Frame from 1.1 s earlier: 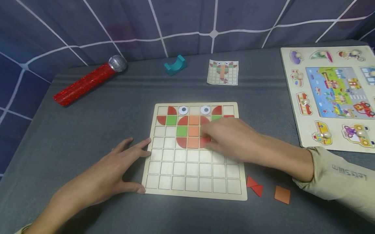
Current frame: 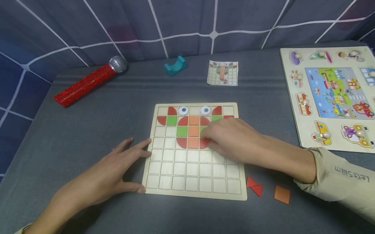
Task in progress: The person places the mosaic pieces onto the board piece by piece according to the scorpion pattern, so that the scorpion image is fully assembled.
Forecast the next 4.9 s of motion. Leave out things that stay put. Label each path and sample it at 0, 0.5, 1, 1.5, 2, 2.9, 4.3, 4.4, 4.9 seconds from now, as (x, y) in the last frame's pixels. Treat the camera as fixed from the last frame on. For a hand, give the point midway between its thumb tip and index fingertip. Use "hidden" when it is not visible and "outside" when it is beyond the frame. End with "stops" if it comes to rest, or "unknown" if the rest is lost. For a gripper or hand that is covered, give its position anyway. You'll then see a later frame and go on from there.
orange square tile: (282, 194) (282, 194) (282, 194) (282, 194) (280, 189) (224, 164) (192, 156) stops
right hand: (205, 145) (216, 147) (251, 180) (272, 191) (272, 192) (222, 169) (190, 161) stops

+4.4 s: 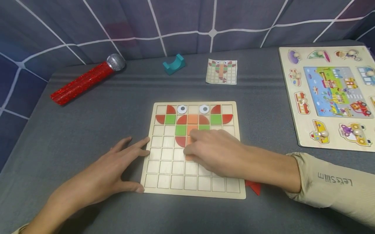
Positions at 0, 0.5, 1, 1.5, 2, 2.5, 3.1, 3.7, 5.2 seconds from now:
red quarter-circle tile: (301, 165) (301, 165) (301, 165) (301, 165) (301, 165) (301, 165) (296, 171) (290, 172) (200, 171)
right hand: (189, 160) (189, 161) (193, 160) (228, 164) (261, 175) (291, 177) (290, 176) (283, 178) (199, 176)

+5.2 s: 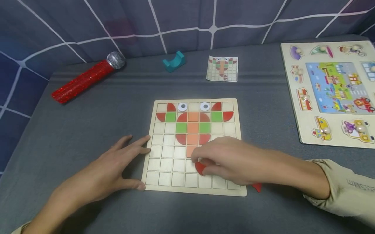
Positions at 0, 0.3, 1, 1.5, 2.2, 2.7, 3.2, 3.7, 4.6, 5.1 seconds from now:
red quarter-circle tile: (200, 168) (193, 168) (194, 169) (193, 170) (193, 166) stops
right hand: (199, 174) (192, 172) (195, 175) (195, 178) (194, 170) (193, 169) (195, 164) (221, 176) (244, 182) (249, 180)

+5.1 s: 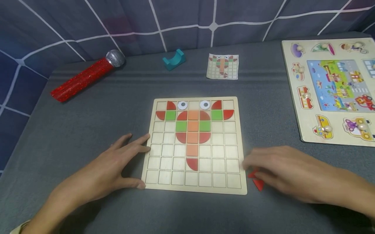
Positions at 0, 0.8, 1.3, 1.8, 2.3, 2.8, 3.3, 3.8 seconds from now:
red triangle tile: (252, 175) (227, 159) (204, 165) stops
right hand: (249, 179) (225, 162) (202, 167) (201, 171) (203, 172) (200, 172) (201, 174) (205, 174)

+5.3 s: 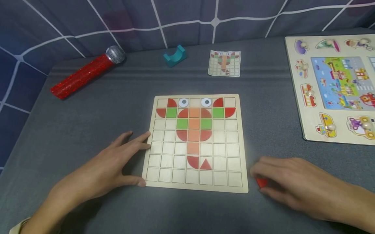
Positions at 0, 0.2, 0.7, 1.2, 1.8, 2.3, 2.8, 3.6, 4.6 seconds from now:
red triangle tile: (261, 182) (259, 182) (253, 174) (252, 177) (253, 176) (233, 180) (211, 180) (209, 180) (203, 178)
right hand: (257, 190) (252, 188) (244, 184) (243, 182) (244, 180) (225, 186) (204, 184) (205, 182) (203, 180)

